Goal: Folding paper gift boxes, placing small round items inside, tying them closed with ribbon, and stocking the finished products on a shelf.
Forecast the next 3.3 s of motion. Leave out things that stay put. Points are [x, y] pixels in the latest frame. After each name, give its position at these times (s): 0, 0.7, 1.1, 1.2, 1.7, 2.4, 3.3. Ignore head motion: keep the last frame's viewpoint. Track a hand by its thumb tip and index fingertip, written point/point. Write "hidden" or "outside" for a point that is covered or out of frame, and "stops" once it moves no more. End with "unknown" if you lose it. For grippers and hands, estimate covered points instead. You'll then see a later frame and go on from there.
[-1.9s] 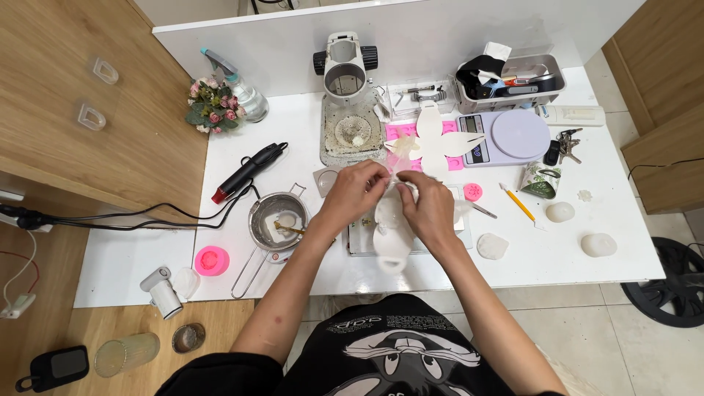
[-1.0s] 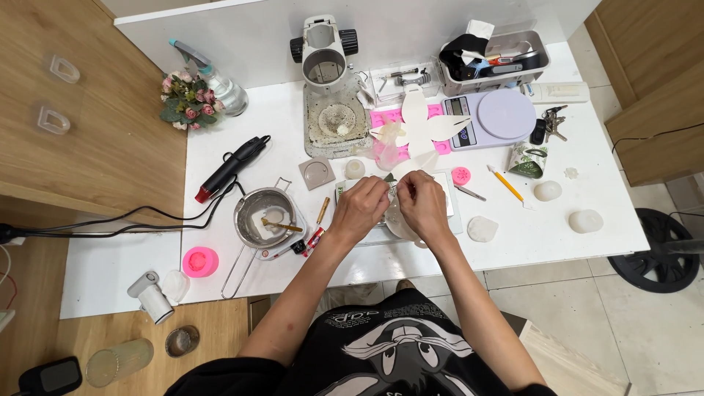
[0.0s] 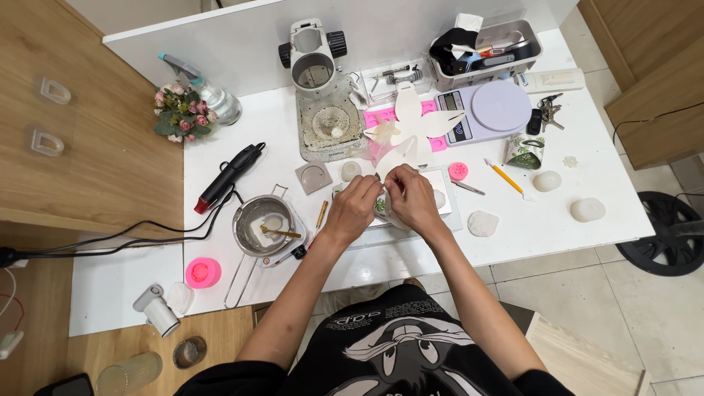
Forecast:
white and green leaf-print paper gift box: [386, 198] [383, 199] [381, 201] [379, 199] [380, 193] [391, 202] [371, 195]
left hand: [368, 196]/[377, 188] [369, 187]/[367, 184] [367, 185]/[370, 180] [363, 180]/[367, 174] [372, 181]/[368, 183] [365, 189]/[382, 177] [358, 215]/[346, 193]
right hand: [388, 182]/[391, 184] [384, 183]/[386, 184] [387, 186]/[384, 178] [387, 188]/[382, 179] [384, 189]/[384, 190] [429, 230]/[429, 216] [370, 203]/[393, 186]

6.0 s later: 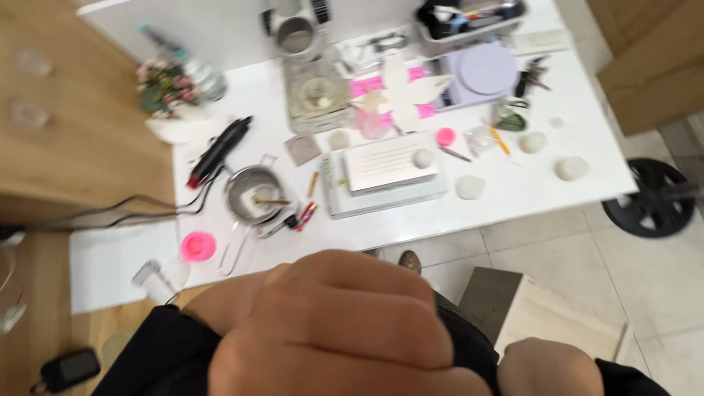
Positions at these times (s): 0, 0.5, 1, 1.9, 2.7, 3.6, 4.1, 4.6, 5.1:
white and green leaf-print paper gift box: [400, 95] [400, 95] [353, 135] [342, 86] [351, 190] [349, 201] [347, 203] [346, 192] [337, 178]
left hand: outside/[440, 383] [470, 91]/[473, 82] [372, 123]/[382, 103] [333, 82]/[344, 69] [313, 166]/[306, 149] [314, 153]/[315, 125] [310, 181]/[329, 117] [326, 160]/[335, 115] [322, 137]/[325, 138]

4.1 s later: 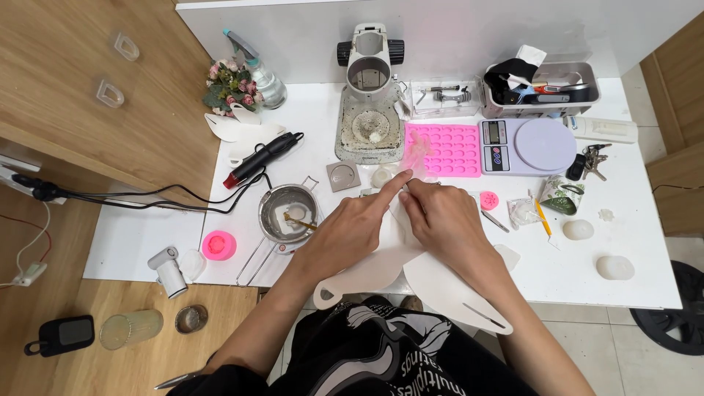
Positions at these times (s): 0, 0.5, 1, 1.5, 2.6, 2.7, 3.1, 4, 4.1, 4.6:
white and green leaf-print paper gift box: [400, 255] [403, 245] [395, 226] [375, 230] [389, 211] [388, 208] [389, 204] [381, 203] [380, 205] [389, 208]
small round item in clear plastic wrap: [524, 211] [524, 211] [524, 211] [524, 211] [500, 195] [499, 193] [514, 191] [385, 216] [386, 214] [390, 206]
left hand: [369, 225]/[407, 166] [394, 211]/[418, 169] [394, 184]/[396, 184] [381, 179]/[381, 182] [361, 198]/[362, 194] [363, 198]/[362, 193] [363, 202]/[362, 191] [375, 209]/[371, 186] stops
right hand: [404, 194]/[413, 199] [407, 194]/[418, 166] [407, 195]/[416, 188] [410, 213]/[410, 206] [503, 197]/[521, 211] [499, 193]/[512, 213] [504, 195]/[527, 199] [388, 204]/[396, 199] [385, 204]/[397, 203] [422, 257]/[411, 234]

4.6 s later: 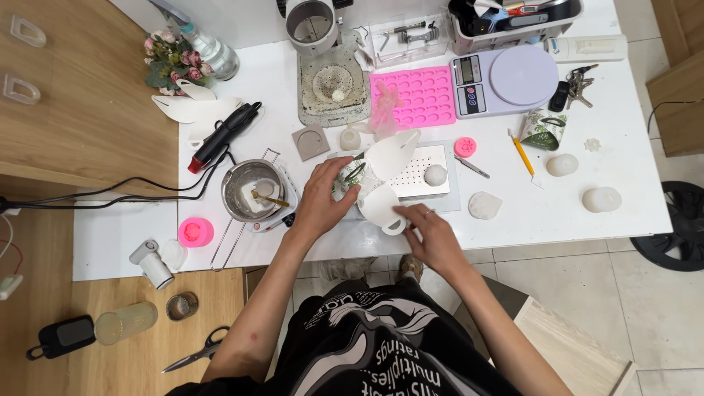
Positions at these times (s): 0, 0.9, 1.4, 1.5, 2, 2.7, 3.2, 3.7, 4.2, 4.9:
left hand: [358, 188]/[351, 158] [356, 185]/[357, 160] [350, 167]/[356, 164] [350, 166]/[357, 164] [349, 174]/[354, 167] [358, 174]/[355, 173] [363, 171]/[358, 174] [358, 173]/[357, 168] [354, 174]/[357, 172] [356, 180]/[355, 174]
right hand: [411, 231]/[398, 208] [366, 177]/[366, 174] [370, 173]/[370, 171] [369, 173]/[370, 172] [377, 176]/[378, 175] [367, 187]/[374, 196] [364, 182]/[378, 196] [374, 171]/[380, 175] [394, 161]/[400, 155] [419, 176]/[427, 160]

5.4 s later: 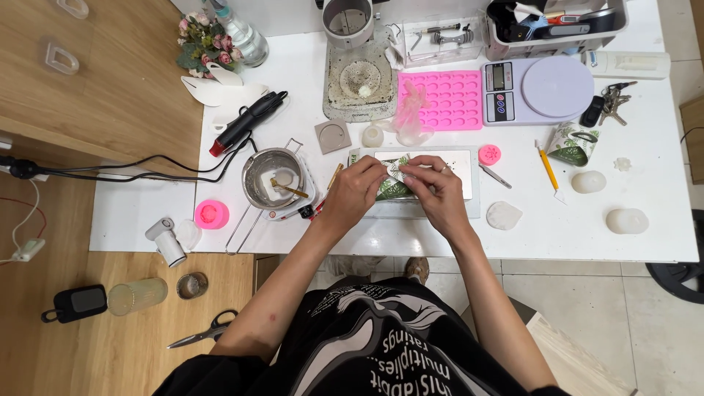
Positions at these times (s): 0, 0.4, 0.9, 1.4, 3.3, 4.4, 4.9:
white and green leaf-print paper gift box: [393, 180] [397, 185] [398, 187] [407, 186] outside outside outside
left hand: [382, 177]/[386, 173] [391, 175]/[388, 175] [389, 182]/[383, 183] [397, 180]/[393, 176] outside outside outside
right hand: [407, 181]/[400, 168] [401, 182]/[405, 178] [408, 184]/[411, 181] [419, 181]/[422, 178] unknown

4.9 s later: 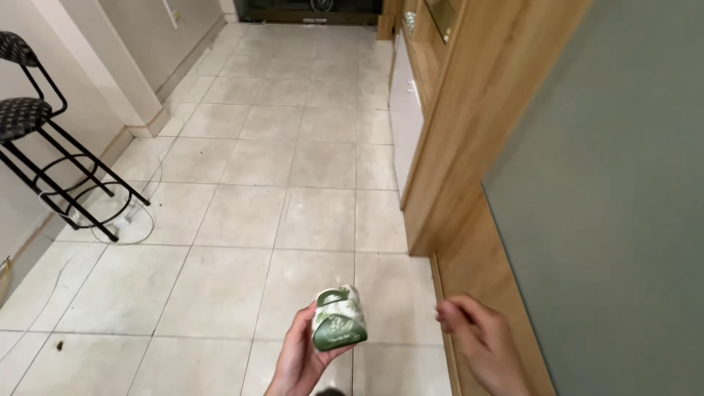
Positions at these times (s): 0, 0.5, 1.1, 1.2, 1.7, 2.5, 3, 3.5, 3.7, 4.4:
white and green leaf-print paper gift box: [339, 318] [377, 195] [394, 70] [414, 49] [484, 57] [440, 29] hidden hidden hidden hidden
left hand: [310, 305]/[338, 300] [357, 172]/[378, 176] [364, 29]/[384, 39] [371, 13]/[392, 17] [442, 58]/[469, 28] [353, 40]/[367, 31] [335, 46]/[348, 76] [314, 124]/[311, 155] [299, 179]/[289, 222] outside
right hand: [447, 309]/[439, 316] [381, 205]/[399, 165] [378, 74]/[416, 41] [389, 48]/[433, 20] [463, 59]/[502, 37] [364, 51]/[366, 51] [321, 49]/[338, 79] [330, 154]/[327, 192] [301, 196]/[297, 226] outside

